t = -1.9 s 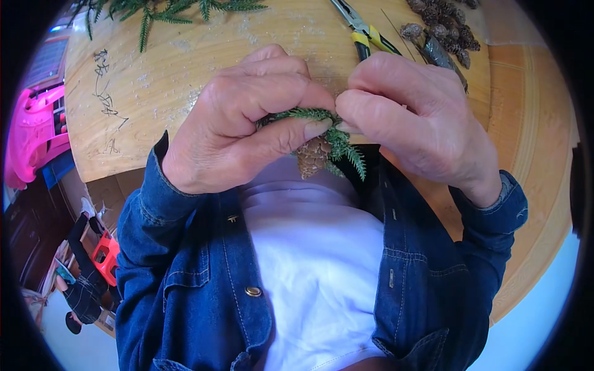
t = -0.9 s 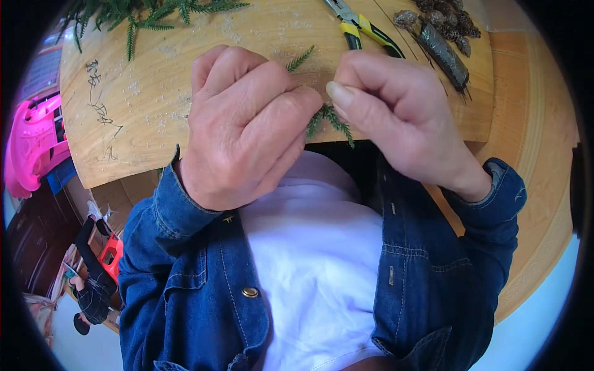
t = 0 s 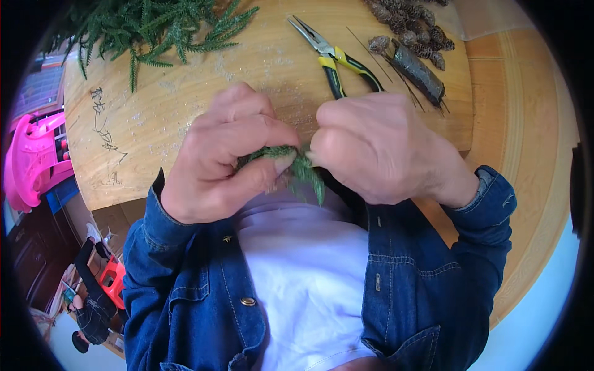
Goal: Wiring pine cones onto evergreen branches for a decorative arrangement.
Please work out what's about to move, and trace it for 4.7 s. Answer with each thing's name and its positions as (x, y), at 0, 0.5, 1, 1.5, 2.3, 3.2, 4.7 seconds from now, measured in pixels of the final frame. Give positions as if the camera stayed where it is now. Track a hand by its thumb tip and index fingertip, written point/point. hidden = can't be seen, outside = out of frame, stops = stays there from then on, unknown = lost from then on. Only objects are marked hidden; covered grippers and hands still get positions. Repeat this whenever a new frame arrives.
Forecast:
small evergreen wreath with pine cone: (292, 167) (274, 161) (286, 171) (295, 147) (293, 141) (279, 134) (274, 135)
left hand: (285, 169)/(292, 152) (271, 150)/(279, 136) (285, 167)/(287, 147) (286, 139)/(286, 128) (283, 139)/(288, 124) (271, 128)/(282, 117) (264, 124)/(272, 114)
right hand: (330, 160)/(328, 152) (316, 153)/(317, 126) (315, 165)/(314, 142) (306, 144)/(308, 118) (303, 118)/(296, 106) (296, 127)/(288, 118) (296, 120)/(289, 83)

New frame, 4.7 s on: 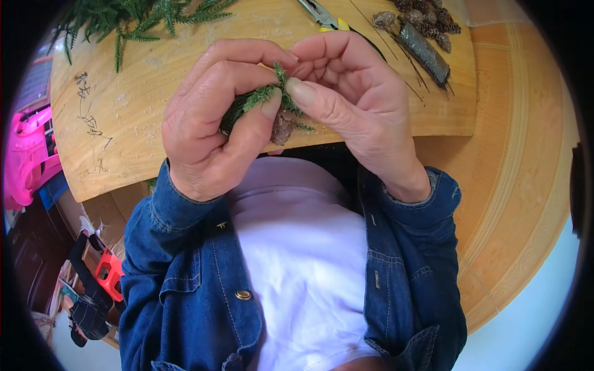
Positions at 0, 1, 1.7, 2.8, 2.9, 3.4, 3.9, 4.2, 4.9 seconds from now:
small evergreen wreath with pine cone: (274, 109) (277, 102) (281, 104) (251, 104) (253, 107) stops
yellow and black needle-nose pliers: (329, 22) (329, 22) (329, 22) (329, 31) (334, 31) (341, 31) (358, 91) (352, 99) (337, 95)
left hand: (263, 98)/(273, 86) (266, 92)/(270, 70) (279, 93)/(288, 76) (242, 66)/(252, 47) (242, 67)/(252, 48) (248, 71)/(255, 59) (251, 59)/(258, 46) (244, 57)/(254, 43) (246, 56)/(256, 51)
right hand: (300, 92)/(292, 53) (292, 79)/(285, 46) (308, 72)/(312, 25) (350, 78)/(361, 50) (354, 74)/(364, 50) (381, 72)/(379, 57) (388, 169)/(379, 139) (383, 175)/(371, 146) (356, 151)/(355, 135)

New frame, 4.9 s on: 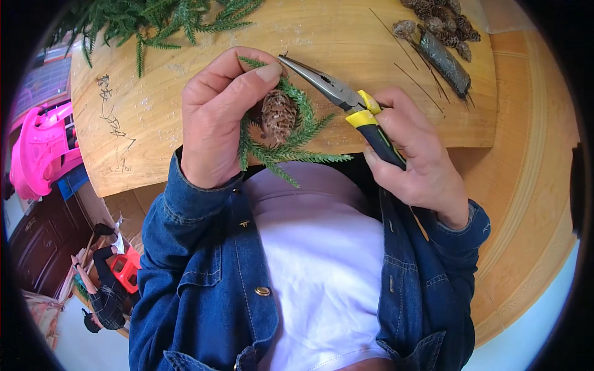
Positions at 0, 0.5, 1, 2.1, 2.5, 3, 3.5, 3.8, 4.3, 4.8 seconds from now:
small evergreen wreath with pine cone: (278, 118) (275, 120) (268, 128) (266, 137) (271, 143) (278, 143) (269, 136) (256, 142) (253, 158) (266, 158)
yellow and black needle-nose pliers: (357, 107) (355, 106) (355, 113) (365, 130) (353, 138) (351, 137) (346, 130) (352, 129) (336, 139) (331, 136)
left hand: (266, 68)/(277, 62) (262, 67)/(273, 63) (253, 74)/(265, 64) (239, 90)/(263, 82) (244, 102)/(265, 94) (245, 104)/(267, 95) (241, 93)/(262, 88) (227, 86)/(259, 84) (236, 99)/(277, 102) (241, 110)/(269, 106)
right hand: (374, 163)/(374, 148) (381, 149)/(379, 126) (379, 166)/(370, 139) (400, 212)/(380, 170) (402, 215)/(373, 177) (387, 200)/(372, 174) (382, 199)/(366, 170) (391, 212)/(369, 169) (372, 203)/(360, 166) (368, 197)/(357, 164)

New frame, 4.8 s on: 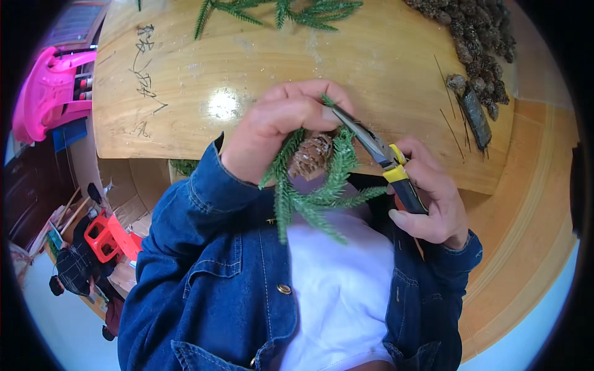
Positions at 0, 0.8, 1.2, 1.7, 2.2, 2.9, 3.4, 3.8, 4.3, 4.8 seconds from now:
small evergreen wreath with pine cone: (311, 162) (134, 110) (144, 102) stops
yellow and black needle-nose pliers: (390, 161) (419, 92) (413, 83) stops
small brown pine cone: (456, 83) (456, 83) (456, 83) (456, 83) (456, 83) (456, 83) (456, 83) (456, 83) (456, 83) (447, 72)
left hand: (324, 113)/(344, 117) (107, 91)/(114, 85) (96, 88)/(90, 72) (260, 82)/(268, 62) (428, 82)/(422, 72) (469, 38)/(461, 49) (473, 49)/(465, 60) (463, 41)/(456, 50) (471, 54)/(463, 62) (444, 70)/(430, 74)
right hand: (400, 219)/(396, 189) (409, 137)/(420, 121) (416, 117)/(428, 111) (461, 122)/(466, 123) (466, 125)/(469, 128) (465, 130)/(469, 133) (466, 114)/(469, 119) (461, 126)/(464, 132) (476, 117)/(478, 116) (477, 88)/(477, 91)

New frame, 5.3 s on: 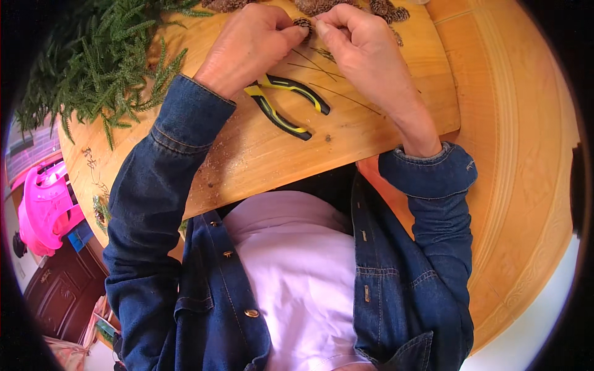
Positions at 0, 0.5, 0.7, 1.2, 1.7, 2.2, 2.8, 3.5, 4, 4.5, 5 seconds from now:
small brown pine cone: (303, 28) (270, 34) (243, 59) (205, 97) (207, 102) (215, 107) (221, 111) (235, 120) (223, 121) (228, 122) (236, 125)
thin dark wire: (317, 37) (315, 32) (268, 51) (226, 102) (226, 107) (234, 110) (242, 112) (248, 115) (254, 127) stops
left hand: (298, 30)/(285, 36) (264, 45)/(266, 28) (244, 81)/(242, 55) (215, 114)/(203, 80) (218, 118)/(203, 86) (221, 120)/(208, 91) (223, 123)/(216, 94) (232, 132)/(234, 107) (211, 138)/(222, 106) (220, 136)/(226, 105) (230, 137)/(232, 107)
right hand: (323, 27)/(326, 30) (321, 47)/(314, 49) (301, 78)/(297, 81) (249, 116)/(250, 113) (246, 123)/(245, 120) (254, 125)/(252, 120) (262, 125)/(259, 121) (272, 129)/(267, 124) (281, 145)/(274, 139) (284, 143)/(277, 136) (281, 138)/(273, 129)

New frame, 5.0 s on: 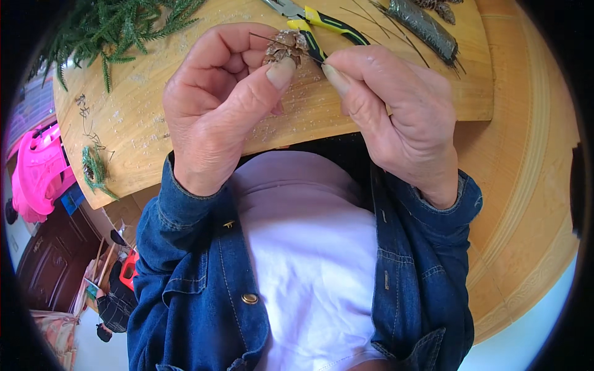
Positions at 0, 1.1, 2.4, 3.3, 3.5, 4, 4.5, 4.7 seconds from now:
small brown pine cone: (286, 48) (320, 57) (295, 63) (296, 64) (299, 62) (294, 64) (291, 66) (289, 68)
thin dark wire: (304, 53) (325, 51) (332, 75) (325, 84) (329, 95) (330, 87) (324, 80) (325, 79)
left hand: (275, 63)/(278, 34) (282, 51)/(299, 36) (267, 43)/(299, 38) (267, 48)/(298, 36) (275, 43)/(299, 36) (266, 46)/(293, 36) (258, 44)/(299, 36) (263, 45)/(313, 38)
right hand: (339, 77)/(333, 63) (341, 70)/(332, 43) (356, 91)/(354, 88) (349, 94)/(337, 91) (351, 106)/(334, 97) (361, 102)/(339, 92) (355, 96)/(339, 88) (354, 88)/(341, 81)

